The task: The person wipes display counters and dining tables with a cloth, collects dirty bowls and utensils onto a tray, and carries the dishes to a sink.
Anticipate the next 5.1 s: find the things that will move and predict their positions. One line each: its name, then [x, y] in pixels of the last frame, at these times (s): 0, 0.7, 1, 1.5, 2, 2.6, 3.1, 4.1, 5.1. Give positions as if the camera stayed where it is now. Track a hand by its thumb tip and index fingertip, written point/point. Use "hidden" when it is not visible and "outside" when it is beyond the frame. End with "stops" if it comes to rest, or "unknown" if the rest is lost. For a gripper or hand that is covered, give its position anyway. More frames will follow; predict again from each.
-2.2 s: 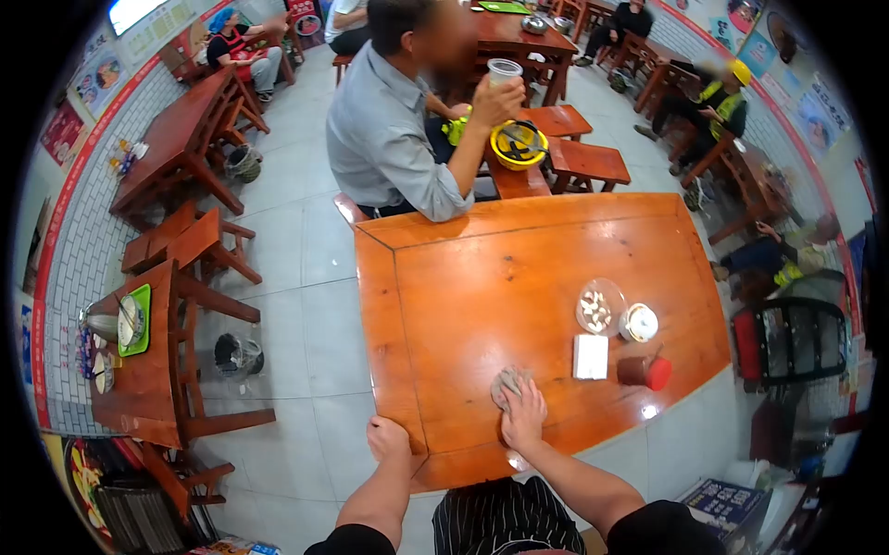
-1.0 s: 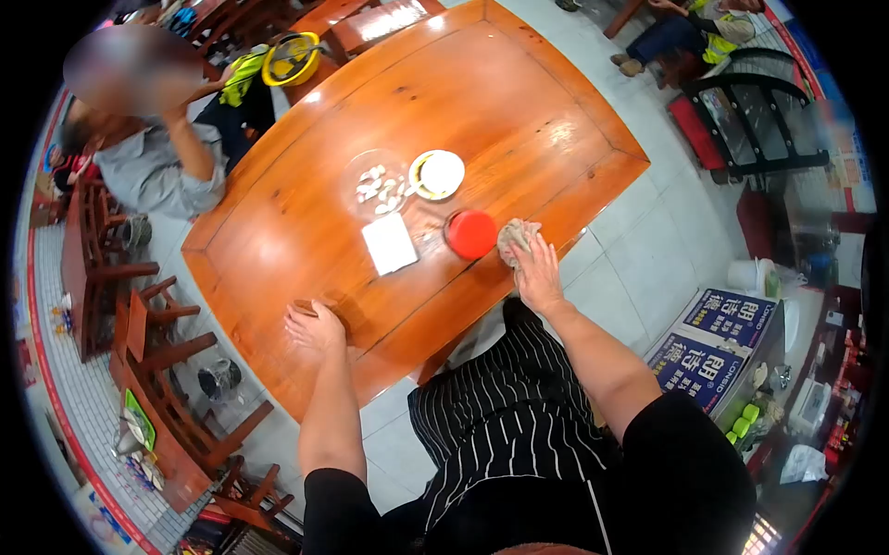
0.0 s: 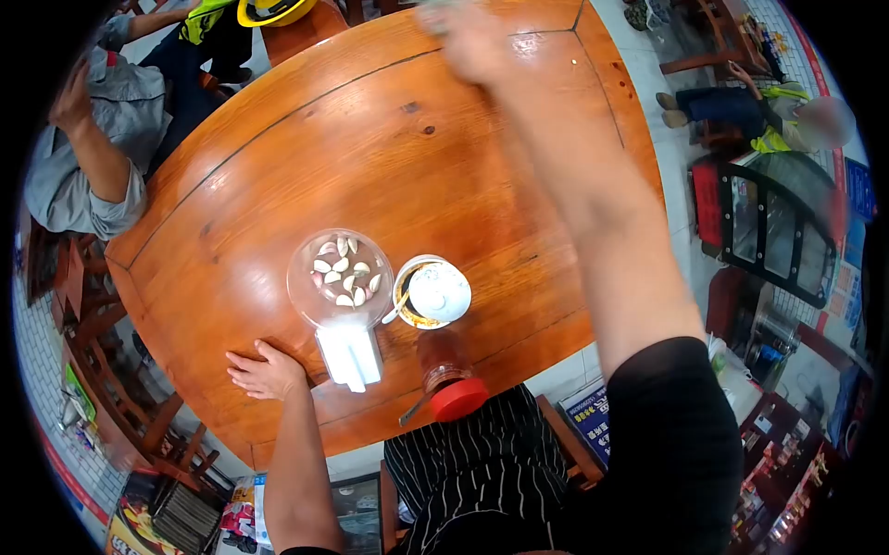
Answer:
grey wiping cloth: [444, 17] [604, 80] [363, 13] [554, 31] [599, 316] [397, 480] [350, 512] [235, 491] [255, 516]
right hand: [452, 39]/[432, 25] [589, 76]/[592, 57] [381, 40]/[368, 32] [552, 47]/[536, 23] [586, 325]/[599, 305] [390, 479]/[387, 477] [365, 516]/[342, 515] [244, 494]/[228, 489] [274, 521]/[256, 517]

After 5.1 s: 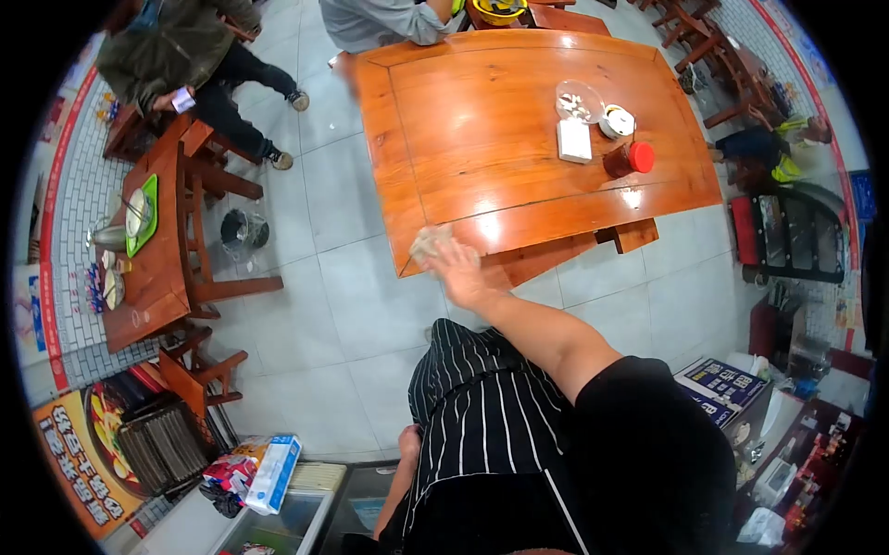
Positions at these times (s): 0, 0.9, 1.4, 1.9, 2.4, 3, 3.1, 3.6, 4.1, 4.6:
grey wiping cloth: [436, 248] [554, 215] [672, 209] [580, 265] [612, 333] [605, 336] [605, 336] [587, 296] [517, 261] [319, 374]
left hand: [419, 425]/[419, 426] [482, 404]/[478, 404] [496, 377]/[490, 377] [466, 369]/[461, 366] [429, 416]/[432, 407] [441, 390]/[443, 394] [441, 397]/[440, 398] [453, 420]/[453, 419] [449, 473]/[453, 470] [311, 484]/[316, 482]
right hand: [455, 266]/[441, 244] [573, 233]/[556, 223] [659, 220]/[669, 200] [586, 282]/[575, 270] [610, 332]/[611, 315] [601, 345]/[597, 326] [605, 343]/[599, 326] [592, 304]/[585, 281] [522, 282]/[513, 257] [319, 378]/[315, 366]

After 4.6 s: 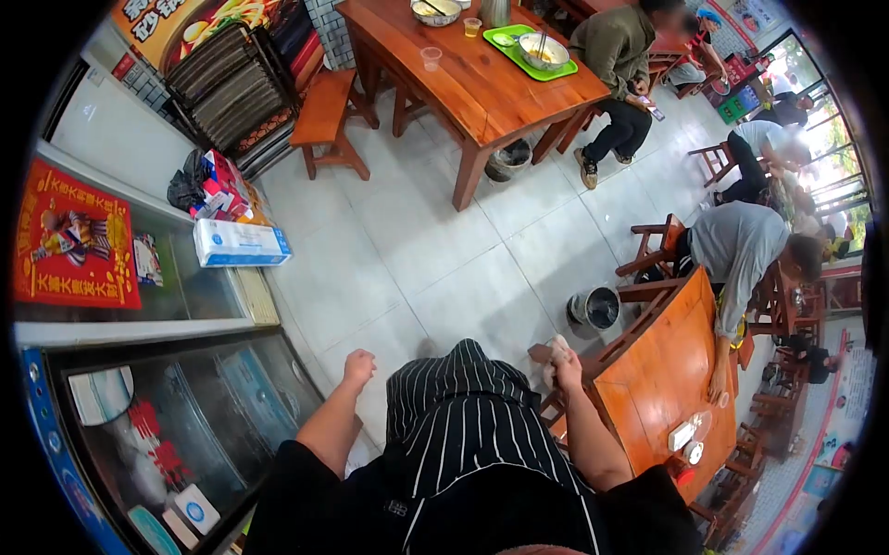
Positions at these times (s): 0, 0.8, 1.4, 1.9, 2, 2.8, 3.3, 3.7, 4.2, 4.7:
grey wiping cloth: [557, 354] [494, 52] [483, 45] [498, 38] [501, 34] [536, 60] [533, 77] [515, 93] [552, 100] [549, 106]
blue-rimmed noodle bowl: [436, 10] [436, 10] [436, 10] [439, 10] [435, 10] [418, 7] [428, 2] [447, 4] [469, 3] [475, 6]
blue-rimmed noodle bowl with orange sauce: [543, 53] [543, 53] [543, 53] [543, 53] [543, 53] [543, 53] [550, 73] [542, 93] [544, 91] [537, 94]
green plastic tray: [529, 53] [529, 53] [529, 53] [529, 53] [529, 53] [529, 53] [538, 72] [534, 92] stops
small green dish of garlic: [503, 39] [503, 39] [503, 39] [503, 39] [503, 39] [503, 39] [515, 55] [512, 71] [517, 66] [520, 69]
metal spoon: hidden [525, 39] [525, 39] [525, 39] [525, 39] [525, 39] [538, 56] [540, 75] [543, 74] [546, 81]
pair of black chopsticks: hidden [433, 5] [433, 5] [437, 5] [434, 6] [416, 1] outside outside outside outside
pair of black chopsticks: [542, 46] [542, 46] [542, 46] [542, 46] [542, 46] [542, 46] [553, 66] [549, 87] [551, 86] [546, 91]
left hand: [374, 358]/[377, 362] [342, 127]/[343, 132] outside/[418, 1] outside/[432, 2] outside/[429, 2] outside outside outside outside outside/[480, 1]
right hand: [558, 357]/[560, 346] [489, 58]/[494, 51] [483, 44]/[497, 42] [497, 36]/[506, 39] [505, 30]/[510, 36] [543, 50]/[546, 61] [547, 70]/[544, 80] [534, 88]/[531, 98] [573, 93]/[559, 102] [556, 94]/[553, 99]

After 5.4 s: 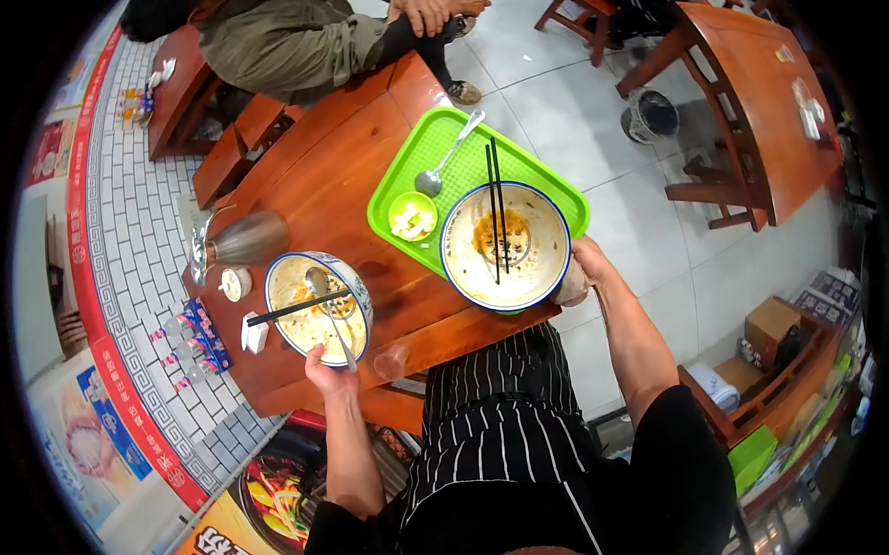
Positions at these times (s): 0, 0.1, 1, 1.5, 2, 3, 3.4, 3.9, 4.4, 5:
grey wiping cloth: [572, 284] [572, 293] [661, 405] [752, 401] [801, 382] [856, 326] [865, 305] hidden hidden hidden
blue-rimmed noodle bowl: [318, 308] [313, 304] [607, 271] [815, 295] [850, 267] hidden hidden hidden hidden hidden
blue-rimmed noodle bowl with orange sauce: [506, 246] [506, 252] [725, 356] [809, 370] [842, 359] hidden hidden hidden hidden hidden
green plastic tray: [478, 210] [478, 211] [714, 298] [801, 332] [834, 338] hidden hidden hidden hidden hidden
small green dish of garlic: [413, 216] [409, 216] [725, 244] [826, 301] [852, 310] hidden hidden hidden hidden hidden
metal spoon: [443, 162] [445, 159] [757, 257] [828, 311] [850, 331] hidden hidden hidden hidden hidden
metal spoon: [328, 308] [322, 304] [600, 286] [808, 301] [845, 270] hidden hidden hidden hidden hidden
pair of black chopsticks: [299, 307] [294, 303] [586, 249] [817, 285] [852, 257] hidden hidden hidden hidden hidden
pair of black chopsticks: [496, 210] [500, 213] [749, 339] [822, 362] [847, 357] hidden hidden hidden hidden hidden
left hand: [319, 345]/[318, 319] [315, 342]/[315, 317] [546, 311]/[548, 275] [801, 313]/[795, 291] [845, 264]/[839, 257] unknown
right hand: [556, 243]/[548, 234] [558, 252]/[550, 243] [722, 405]/[718, 391] [801, 408]/[801, 400] [833, 382]/[835, 375] unknown

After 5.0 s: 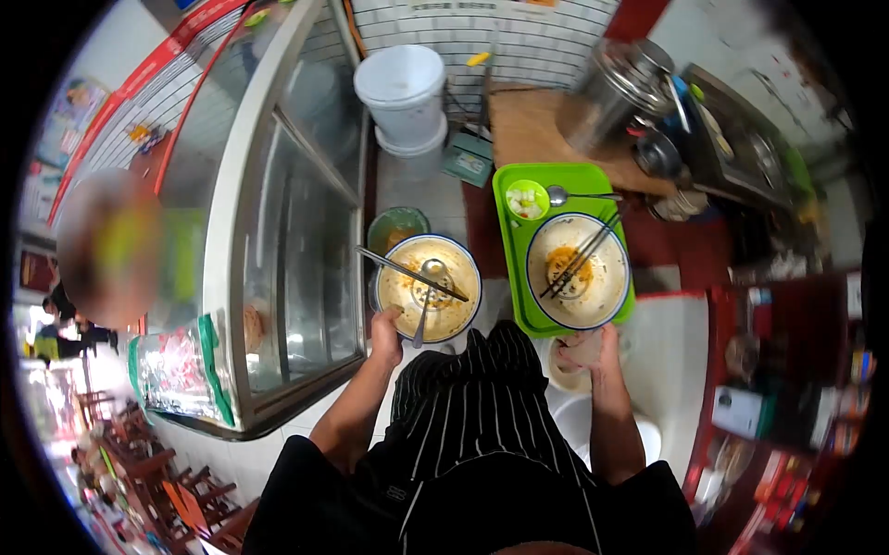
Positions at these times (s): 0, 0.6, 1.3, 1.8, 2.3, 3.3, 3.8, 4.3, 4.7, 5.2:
grey wiping cloth: [582, 348] [528, 138] [340, 117] [348, 111] [280, 35] stops
blue-rimmed noodle bowl: [429, 287] [429, 201] [361, 187] [359, 171] [363, 150] [348, 180] [340, 180] [341, 177] [365, 164] [484, 100]
blue-rimmed noodle bowl with orange sauce: [578, 271] [448, 45] [231, 85] [222, 96] [225, 99] [225, 99] [224, 100] [255, 42] [443, 70] [616, 149]
green plastic tray: [563, 248] [429, 70] [253, 104] [240, 124] stops
small green dish of garlic: [526, 200] [360, 58] [193, 129] [178, 159] stops
metal spoon: [574, 196] [394, 29] hidden hidden hidden hidden [191, 119] [191, 119] [191, 119] hidden
metal spoon: [426, 296] [432, 207] [362, 194] [362, 175] [366, 154] [353, 185] [344, 184] [344, 185] [368, 168] [486, 105]
pair of black chopsticks: [413, 275] [411, 198] [344, 189] [344, 172] [348, 155] [331, 185] [323, 187] [324, 184] [360, 162] [475, 92]
pair of black chopsticks: [582, 254] [438, 17] [217, 75] [210, 80] [220, 87] [193, 85] [247, 45] [312, 34] [480, 60] hidden
left hand: [399, 312]/[408, 307] [419, 234]/[422, 228] [346, 215]/[347, 211] [351, 198]/[349, 196] [358, 176]/[361, 172] [347, 210]/[342, 207] [338, 211]/[333, 206] [334, 211]/[330, 206] [353, 186]/[359, 182] [466, 105]/[470, 107]
right hand: [600, 313]/[584, 314] [504, 64]/[495, 71] [275, 69]/[271, 76] [280, 59]/[292, 71] outside [200, 60]/[194, 63] [233, 57]/[246, 59] [271, 22]/[274, 28] [462, 48]/[461, 57] [635, 149]/[631, 153]

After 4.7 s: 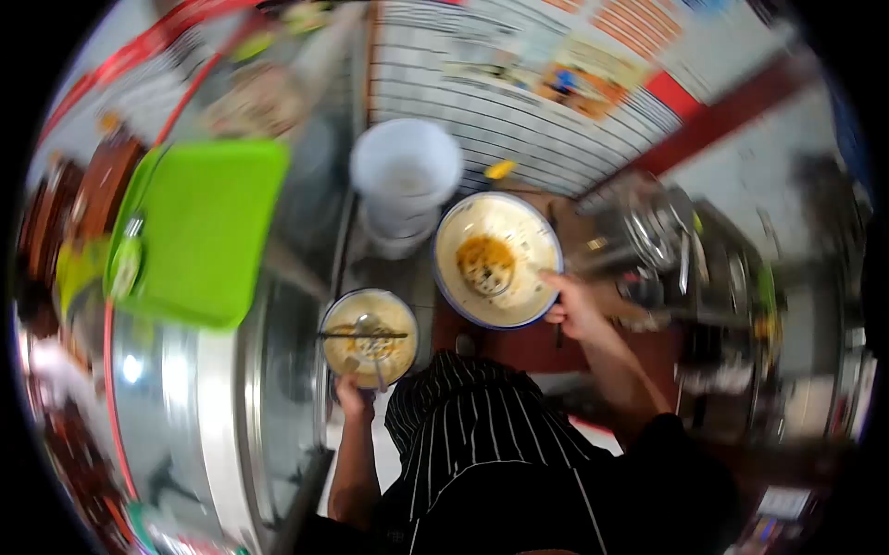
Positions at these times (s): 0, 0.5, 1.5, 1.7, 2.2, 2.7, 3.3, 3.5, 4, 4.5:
blue-rimmed noodle bowl: [368, 339] [522, 285] [726, 301] [731, 287] [729, 264] [740, 273] stops
blue-rimmed noodle bowl with orange sauce: [497, 259] [620, 324] [689, 357] [710, 350] [733, 282] [709, 262] stops
metal spoon: [372, 345] [524, 294] [724, 303] [730, 288] [729, 267] [741, 275] [734, 274] [737, 274] hidden hidden
pair of black chopsticks: [363, 334] [516, 275] [725, 293] [730, 278] [728, 258] [740, 268] [732, 265] [735, 263] [743, 268] [762, 273]
pair of black chopsticks: [556, 284] hidden hidden hidden [739, 296] [723, 273] [749, 277] [751, 268] [739, 274] [758, 278]
left hand: [356, 372]/[359, 358] [508, 304]/[505, 294] [721, 293]/[718, 295] [727, 281]/[724, 282] [731, 264]/[725, 263] [747, 276]/[739, 274] [735, 277]/[732, 276] [737, 276]/[733, 273] stops
right hand: [547, 272]/[538, 279] [643, 342]/[637, 344] [701, 359]/[695, 360] [722, 351]/[716, 353] [747, 287]/[744, 288] [726, 267]/[724, 269] [751, 272]/[749, 277] [756, 270]/[753, 272] [745, 275]/[742, 272] [760, 278]/[759, 279]

